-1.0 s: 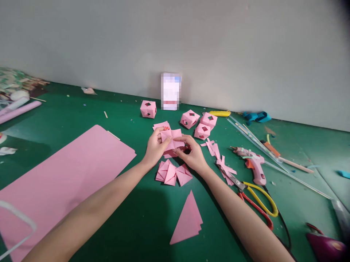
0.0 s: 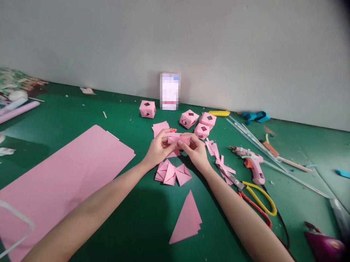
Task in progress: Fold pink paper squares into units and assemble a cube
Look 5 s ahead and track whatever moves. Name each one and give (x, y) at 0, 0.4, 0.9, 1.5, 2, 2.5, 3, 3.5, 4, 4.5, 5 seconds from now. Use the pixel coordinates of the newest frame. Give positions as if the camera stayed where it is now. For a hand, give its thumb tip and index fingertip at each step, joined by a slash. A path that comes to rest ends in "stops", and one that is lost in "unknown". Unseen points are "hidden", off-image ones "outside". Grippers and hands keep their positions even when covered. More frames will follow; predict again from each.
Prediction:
left hand: (180, 143)/(175, 131) (181, 144)/(177, 132) (181, 146)/(177, 133) (181, 147)/(177, 134) (180, 147)/(177, 135) (180, 148)/(176, 132) (178, 141)/(165, 126) (178, 142)/(166, 128) (178, 143)/(167, 128) (178, 140)/(168, 129) (178, 142)/(171, 129)
right hand: (179, 141)/(180, 139) (180, 140)/(180, 140) (179, 141)/(181, 142) (180, 140)/(180, 142) (180, 140)/(181, 142) (180, 141)/(180, 143) (176, 142)/(179, 145) (178, 142)/(181, 145) (178, 142)/(183, 148) (179, 141)/(185, 146) (178, 142)/(180, 142)

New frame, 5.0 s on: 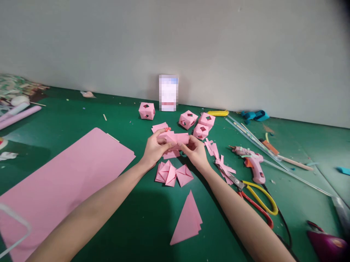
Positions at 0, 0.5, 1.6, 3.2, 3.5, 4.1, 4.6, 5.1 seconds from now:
left hand: (177, 142)/(170, 131) (178, 141)/(170, 133) (173, 137)/(163, 130) (175, 136)/(173, 135) (176, 137)/(173, 135) (177, 145)/(172, 135) (177, 143)/(172, 133) (176, 141)/(167, 130)
right hand: (177, 143)/(179, 143) (177, 143)/(180, 147) (186, 135)/(187, 141) (183, 138)/(187, 130) unknown

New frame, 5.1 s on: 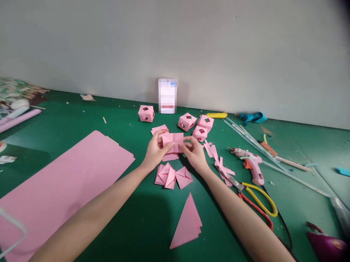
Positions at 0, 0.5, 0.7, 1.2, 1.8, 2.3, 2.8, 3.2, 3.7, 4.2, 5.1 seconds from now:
left hand: (175, 143)/(167, 132) (175, 146)/(172, 137) (176, 147)/(173, 136) (173, 141)/(165, 133) (175, 143)/(170, 135) (175, 143)/(171, 136) (176, 145)/(172, 137) (174, 144)/(169, 136) (174, 146)/(170, 135) (175, 148)/(170, 134) (174, 142)/(168, 133)
right hand: (179, 142)/(181, 142) (184, 138)/(183, 148) (181, 140)/(181, 145) (177, 144)/(178, 145) (179, 142)/(182, 146) (178, 142)/(181, 146) (178, 144)/(182, 148) (176, 144)/(179, 146) (179, 143)/(180, 147) (180, 142)/(184, 149) (176, 145)/(179, 153)

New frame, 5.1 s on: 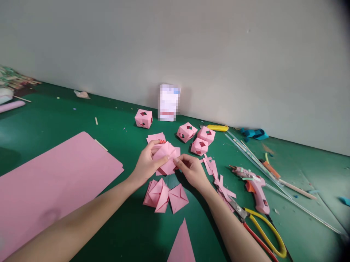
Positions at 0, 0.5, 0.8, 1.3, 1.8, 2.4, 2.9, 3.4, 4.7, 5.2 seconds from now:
left hand: (171, 155)/(165, 142) (170, 154)/(164, 142) (171, 154)/(164, 143) (170, 152)/(163, 141) (172, 156)/(165, 143) (173, 157)/(165, 142) (173, 157)/(165, 143) (171, 153)/(163, 143) (172, 157)/(161, 162) (170, 153)/(169, 154)
right hand: (173, 158)/(175, 166) (171, 160)/(174, 169) (172, 160)/(174, 168) (171, 160)/(173, 167) (172, 160)/(173, 166) (174, 157)/(178, 162) (177, 156)/(178, 160) (174, 158)/(179, 165) (178, 156)/(185, 156) (176, 158)/(177, 158)

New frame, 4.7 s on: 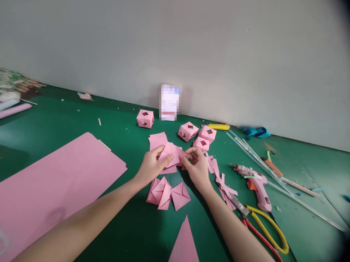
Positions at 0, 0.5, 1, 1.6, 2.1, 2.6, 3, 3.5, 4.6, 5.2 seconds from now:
left hand: (174, 156)/(163, 161) (172, 152)/(170, 153) (174, 157)/(171, 152) (176, 159)/(172, 148) (175, 157)/(170, 145) (176, 159)/(171, 146) (177, 160)/(172, 146) (174, 159)/(172, 146) (175, 161)/(172, 146) (172, 157)/(169, 143)
right hand: (179, 154)/(186, 155) (178, 156)/(178, 157) (176, 156)/(177, 158) (180, 152)/(180, 157) (178, 154)/(179, 160) (179, 153)/(181, 160) (179, 153)/(181, 159) (179, 153)/(180, 158) (181, 153)/(182, 162) (175, 157)/(178, 165)

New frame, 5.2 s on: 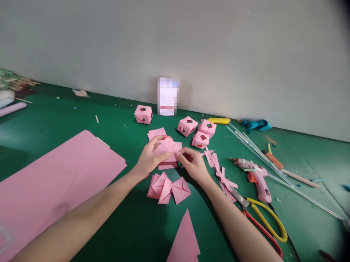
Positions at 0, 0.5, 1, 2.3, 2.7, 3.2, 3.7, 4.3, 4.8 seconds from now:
right hand: (175, 152)/(178, 160) (174, 153)/(177, 161) (175, 153)/(178, 160) (182, 146)/(182, 147) (182, 147)/(183, 147) (177, 151)/(178, 152) (175, 151)/(177, 153) (173, 153)/(178, 156) (175, 152)/(179, 156)

